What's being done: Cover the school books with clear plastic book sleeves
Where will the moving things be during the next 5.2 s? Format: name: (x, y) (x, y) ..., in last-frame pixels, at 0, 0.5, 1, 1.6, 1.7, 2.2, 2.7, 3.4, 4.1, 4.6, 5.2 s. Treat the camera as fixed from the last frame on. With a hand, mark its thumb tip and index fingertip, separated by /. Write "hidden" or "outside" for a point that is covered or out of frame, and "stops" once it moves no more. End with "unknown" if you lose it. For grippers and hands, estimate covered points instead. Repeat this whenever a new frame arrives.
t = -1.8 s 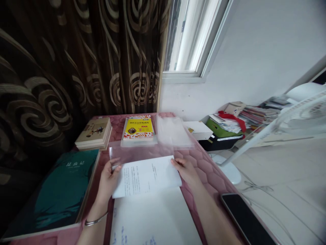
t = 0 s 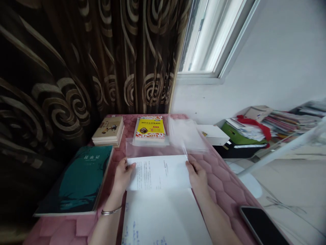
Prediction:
left hand: (136, 163)/(132, 161) (135, 163)/(132, 160) (134, 162)/(131, 161) (131, 162)/(130, 166) (131, 162)/(130, 166) (131, 161)/(129, 168) (130, 161)/(128, 166) (129, 164)/(127, 167) (130, 162)/(129, 167) (130, 163)/(128, 168) (130, 161)/(129, 160)

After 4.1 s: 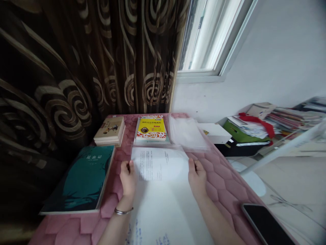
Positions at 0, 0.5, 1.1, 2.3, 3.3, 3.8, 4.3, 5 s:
clear plastic book sleeve: (159, 148) (159, 146) (157, 147) (154, 143) (155, 142) (154, 141) (154, 142) (159, 143)
left hand: (131, 161)/(130, 166) (131, 162)/(130, 167) (131, 160)/(131, 159) (130, 161)/(130, 159) (129, 160)/(129, 160) (128, 160)/(130, 161) (128, 160)/(129, 160) (132, 163)/(130, 165)
right hand: (191, 159)/(191, 169) (191, 159)/(191, 169) (189, 159)/(188, 165) (186, 158)/(185, 165) (187, 160)/(189, 166) (186, 159)/(187, 167) unknown

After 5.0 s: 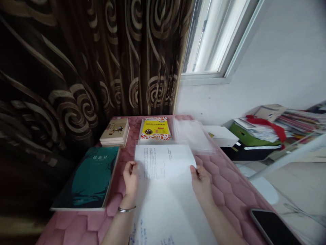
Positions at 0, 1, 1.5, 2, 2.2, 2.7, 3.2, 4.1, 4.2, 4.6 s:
clear plastic book sleeve: (163, 144) (165, 150) (165, 144) (164, 145) (163, 147) (159, 148) (159, 144) (149, 147) stops
left hand: (136, 164)/(135, 165) (136, 163)/(134, 166) (137, 162)/(135, 166) (136, 160)/(133, 166) (135, 160)/(131, 161) (132, 159)/(135, 166) (134, 155)/(133, 156) (182, 139)/(185, 144) (182, 139)/(185, 144) (184, 141)/(184, 145)

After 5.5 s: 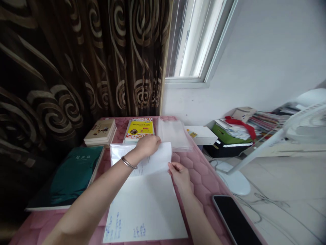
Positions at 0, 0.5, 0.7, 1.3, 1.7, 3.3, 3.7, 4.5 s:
clear plastic book sleeve: (130, 147) (146, 144) (142, 146) (143, 148) (143, 148) (148, 150) (142, 145) (141, 143)
left hand: (158, 141)/(159, 145) (147, 140)/(147, 144) (125, 142)/(126, 145) (121, 145)/(123, 145) (119, 148)/(121, 146) (120, 160)/(123, 158) (118, 156)/(121, 154) (119, 153)/(119, 153)
right hand: (168, 162)/(167, 165) (168, 162)/(168, 164) (168, 163)/(168, 164) (109, 185)/(109, 184) (111, 185)/(110, 189) (102, 182)/(97, 186) (146, 178)/(145, 180) (167, 167)/(170, 170)

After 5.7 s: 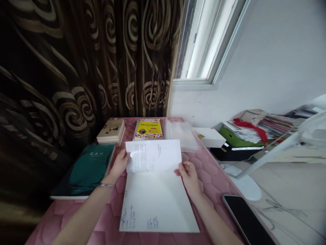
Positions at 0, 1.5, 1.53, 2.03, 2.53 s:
left hand: (131, 152)/(131, 153) (169, 141)/(171, 142) (169, 141)/(171, 142) (173, 145)/(175, 141) (173, 141)/(173, 143)

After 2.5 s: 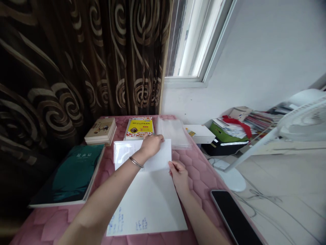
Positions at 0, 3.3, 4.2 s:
open white book: (145, 179) (144, 197) (145, 198)
clear plastic book sleeve: (138, 143) (140, 161) (142, 159)
right hand: (169, 161)/(168, 164) (161, 157)/(161, 161) (138, 166)/(137, 160)

